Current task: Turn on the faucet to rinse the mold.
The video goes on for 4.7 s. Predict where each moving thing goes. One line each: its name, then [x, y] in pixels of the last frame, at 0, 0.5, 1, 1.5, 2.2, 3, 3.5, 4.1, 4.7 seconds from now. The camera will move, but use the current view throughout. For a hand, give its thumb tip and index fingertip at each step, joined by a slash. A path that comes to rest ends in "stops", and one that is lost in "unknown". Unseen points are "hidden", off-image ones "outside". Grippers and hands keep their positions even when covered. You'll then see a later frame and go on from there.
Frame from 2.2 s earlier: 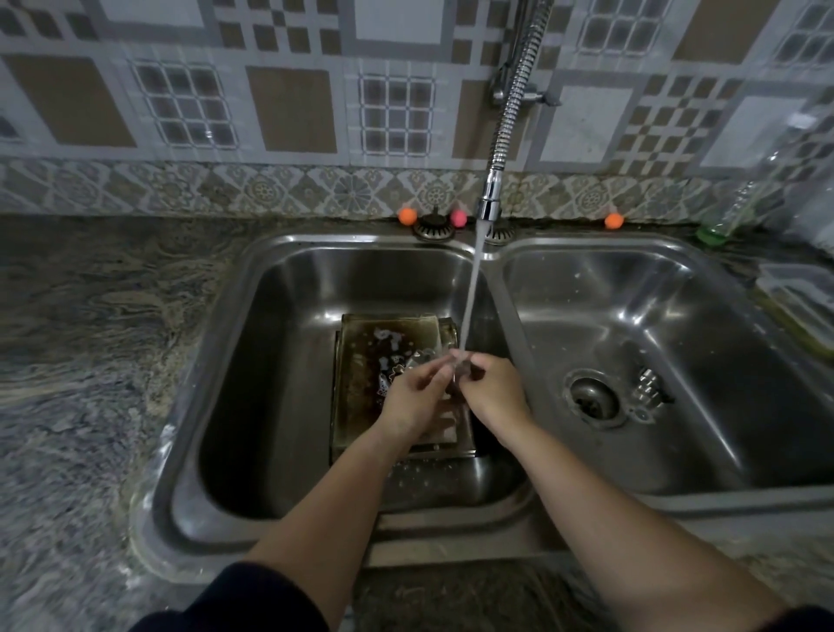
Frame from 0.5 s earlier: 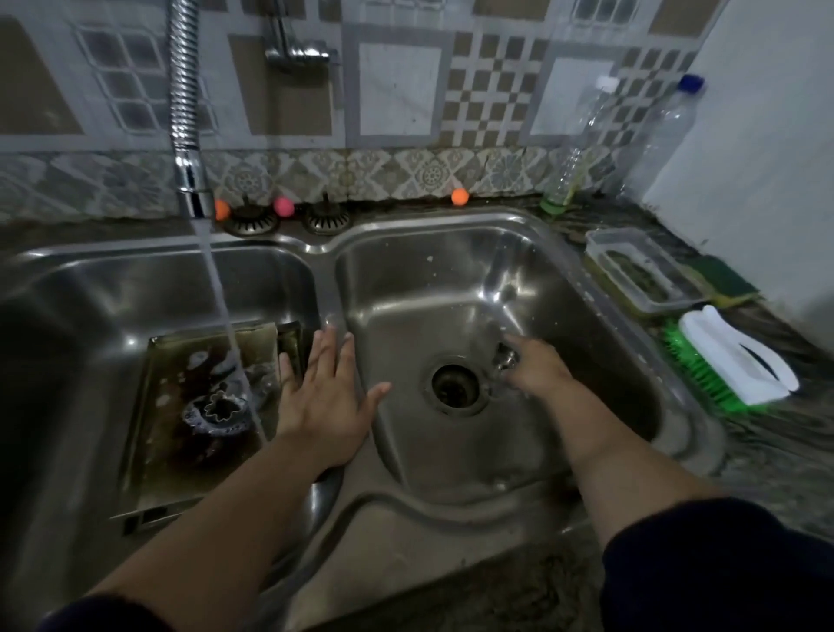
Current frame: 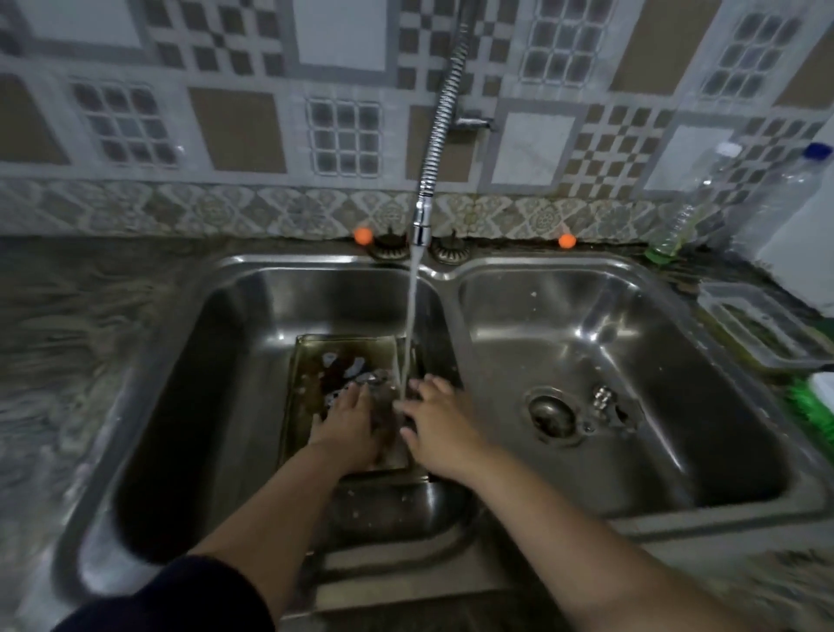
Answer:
scalloped metal cookie mold: [378, 383] [365, 392] [392, 399] [404, 401] [450, 365] [611, 382] [612, 386] stops
flower-shaped metal cookie mold: [353, 406] [353, 406] [353, 406] [353, 406] [353, 406] [353, 406] [353, 406] [353, 406] [353, 424]
left hand: [387, 423]/[368, 380] [356, 410]/[360, 392] [392, 408]/[398, 384] [390, 384]/[395, 378] [429, 376]/[425, 365] [537, 400]/[477, 351] [530, 400]/[477, 356] [346, 432]/[342, 401] [343, 442]/[353, 429]
right hand: [402, 424]/[394, 394] [372, 395]/[374, 396] [397, 397]/[387, 398] [402, 395]/[406, 411] [442, 381]/[440, 346] [611, 386]/[616, 374] [580, 389]/[576, 369] [394, 452]/[370, 417] [364, 436]/[356, 431]

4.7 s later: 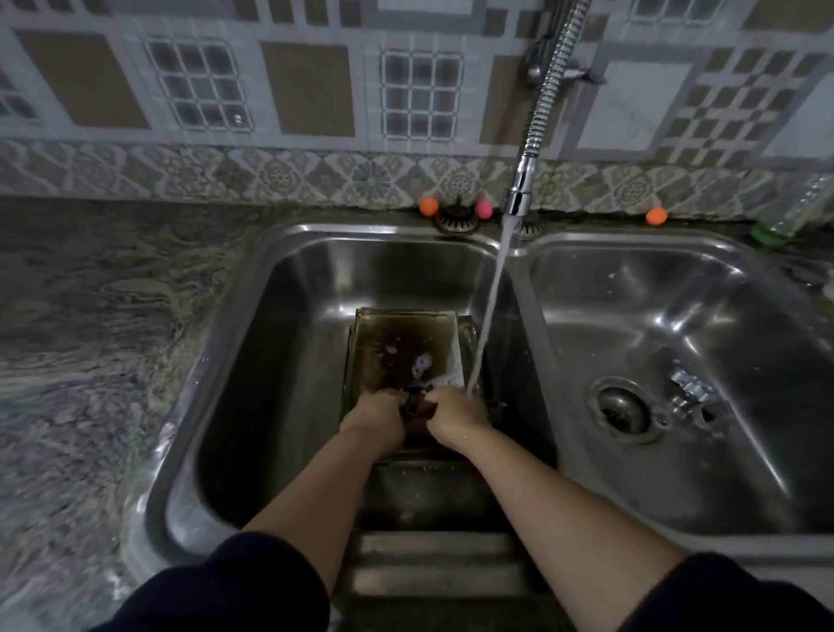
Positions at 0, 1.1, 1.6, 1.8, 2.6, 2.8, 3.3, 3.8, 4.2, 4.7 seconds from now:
flower-shaped metal cookie mold: [416, 403] [478, 393] [469, 383] [479, 384] [659, 375] [706, 381] [700, 381] [690, 386] stops
left hand: [405, 419]/[414, 407] [472, 371]/[482, 372] [457, 377]/[456, 368] [463, 371]/[467, 360] [600, 392]/[557, 343] [607, 396]/[557, 336] [602, 387]/[556, 333] [563, 397]/[524, 352] [422, 418]/[422, 388] [439, 384]/[431, 366]
right hand: [426, 415]/[418, 409] [481, 378]/[475, 381] [478, 379]/[465, 364] [479, 372]/[468, 372] [646, 376]/[649, 354] [707, 381]/[701, 368] [702, 391]/[702, 371] [566, 389]/[551, 363] [459, 434]/[444, 403] [450, 391]/[440, 395]

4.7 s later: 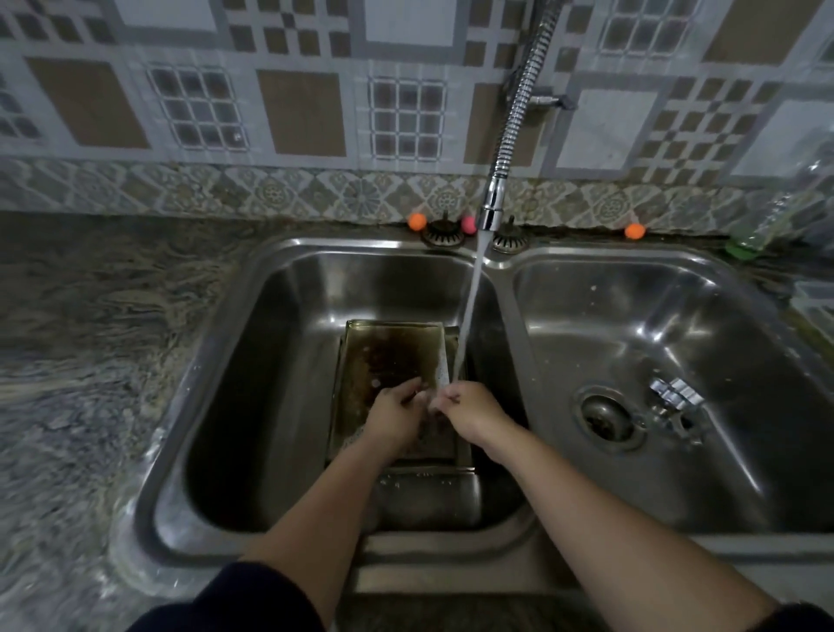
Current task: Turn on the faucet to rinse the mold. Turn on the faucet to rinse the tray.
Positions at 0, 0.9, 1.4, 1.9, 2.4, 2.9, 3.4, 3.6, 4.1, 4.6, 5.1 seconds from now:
large metal cookie mold: [429, 404] [431, 396] [473, 380] [629, 381] [693, 427] [694, 431] stops
left hand: [424, 392]/[418, 375] [412, 384]/[435, 391] [453, 372]/[467, 342] [572, 391]/[527, 349] [584, 391]/[530, 339] [568, 392]/[531, 347] [386, 420]/[366, 390] [372, 414]/[347, 386] [377, 404]/[331, 385] [351, 382]/[345, 352] [334, 361]/[342, 338]
right hand: [435, 398]/[425, 402] [437, 380]/[431, 371] [466, 350]/[459, 357] [612, 379]/[620, 363] [681, 424]/[692, 416] [609, 388]/[603, 370] [422, 450]/[424, 403] [411, 427]/[430, 385] [429, 417]/[448, 384] [399, 421]/[425, 392] [393, 395]/[400, 368]

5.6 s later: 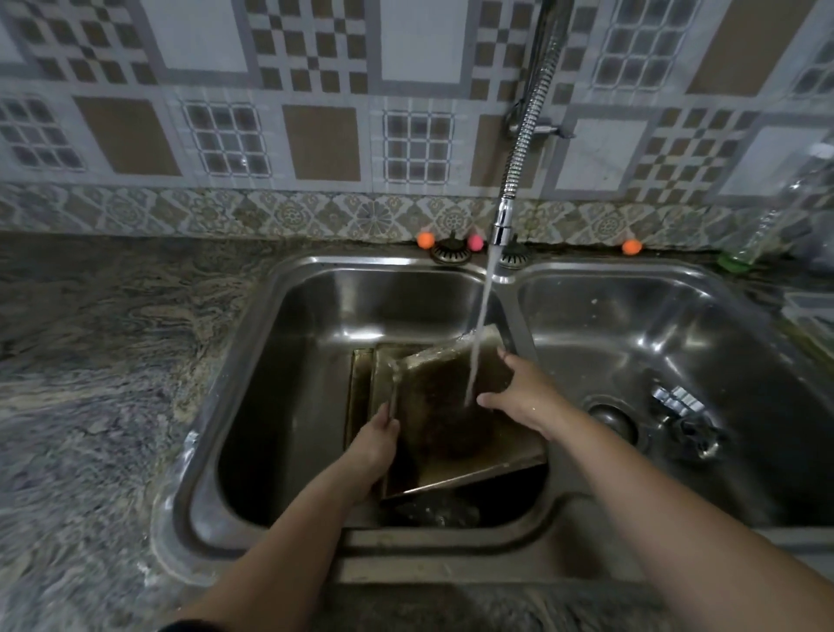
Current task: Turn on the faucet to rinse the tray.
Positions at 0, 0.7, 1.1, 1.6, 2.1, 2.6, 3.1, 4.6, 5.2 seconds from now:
burnt metal baking tray: [459, 414] [445, 347] [468, 331] [468, 367] [490, 351] [429, 353] [424, 359] [717, 366] [605, 423]
left hand: [396, 419]/[400, 398] [417, 354]/[381, 302] [391, 430]/[433, 335] [499, 327]/[490, 295] [424, 344]/[409, 330] [446, 398]/[424, 338] [394, 406]/[397, 344] [579, 395]/[539, 360] [580, 399]/[543, 356]
right hand: [475, 396]/[499, 343] [470, 353]/[503, 301] [506, 246]/[469, 297] [488, 291]/[501, 254] [522, 289]/[535, 251] [472, 293]/[490, 264] [436, 292]/[471, 274] [717, 307]/[680, 261] [624, 421]/[637, 379]

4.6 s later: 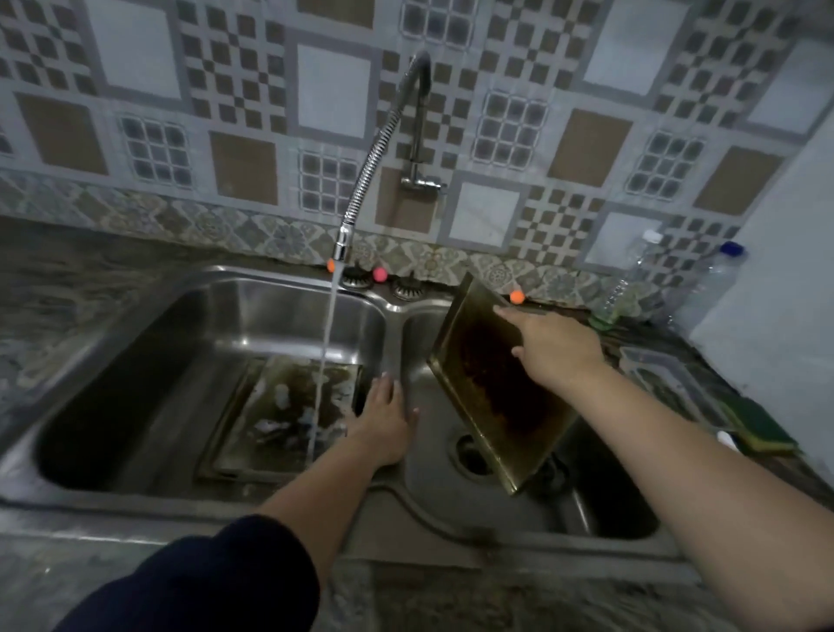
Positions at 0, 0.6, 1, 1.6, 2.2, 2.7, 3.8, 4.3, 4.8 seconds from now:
burnt metal baking tray: [506, 382] [461, 447] stops
tarnished metal baking tray: [289, 420] [289, 420] [289, 420] [289, 420] [291, 414] [286, 414] [311, 381] [275, 374] [307, 362]
left hand: [417, 407]/[396, 376] [421, 413]/[399, 373] [420, 412]/[400, 374] [278, 419]/[270, 393] [279, 417]/[257, 396] [271, 409]/[257, 395] [288, 361]/[276, 323] [241, 366]/[232, 319] [273, 380]/[285, 320]
right hand: [519, 337]/[497, 297] [478, 446]/[500, 411] [468, 443]/[489, 417] [304, 433]/[322, 396] [291, 431]/[326, 405] [301, 401]/[332, 378] [332, 379]/[368, 327] [288, 374]/[331, 353] [305, 286]/[360, 261]

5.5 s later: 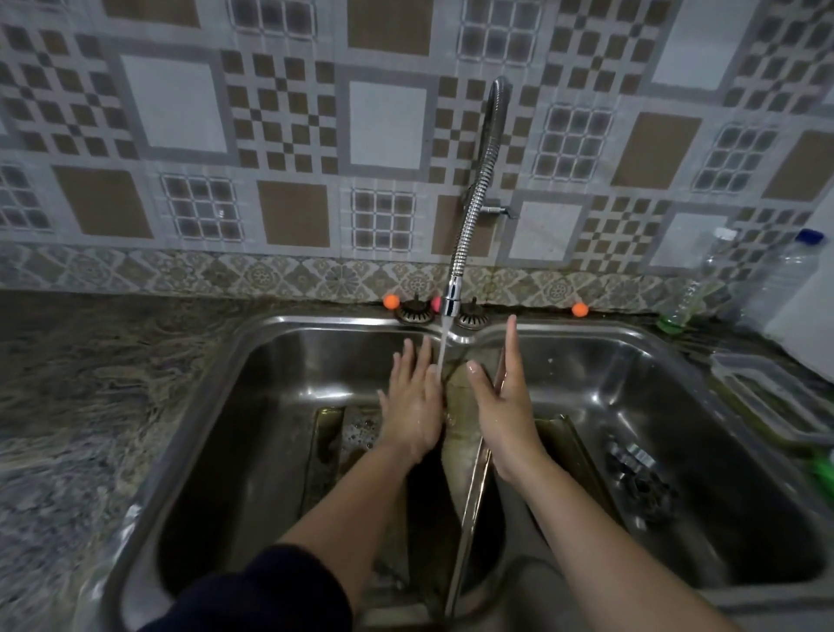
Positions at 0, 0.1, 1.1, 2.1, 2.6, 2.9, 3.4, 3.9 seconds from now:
tarnished metal baking tray: [456, 463] [444, 464] [373, 373] [569, 388] [580, 470] [569, 476] stops
left hand: [432, 363]/[427, 335] [405, 366]/[395, 343] [345, 446]/[357, 390] [519, 440]/[492, 413] [526, 451]/[494, 406] [525, 453]/[495, 406] [523, 451]/[492, 408] [417, 470]/[397, 445]
right hand: [470, 359]/[517, 309] [471, 359]/[519, 310] [394, 314]/[447, 297] [591, 380]/[588, 310] [602, 475]/[616, 423] [593, 484]/[623, 441] [569, 468]/[582, 431] [444, 455]/[433, 422]

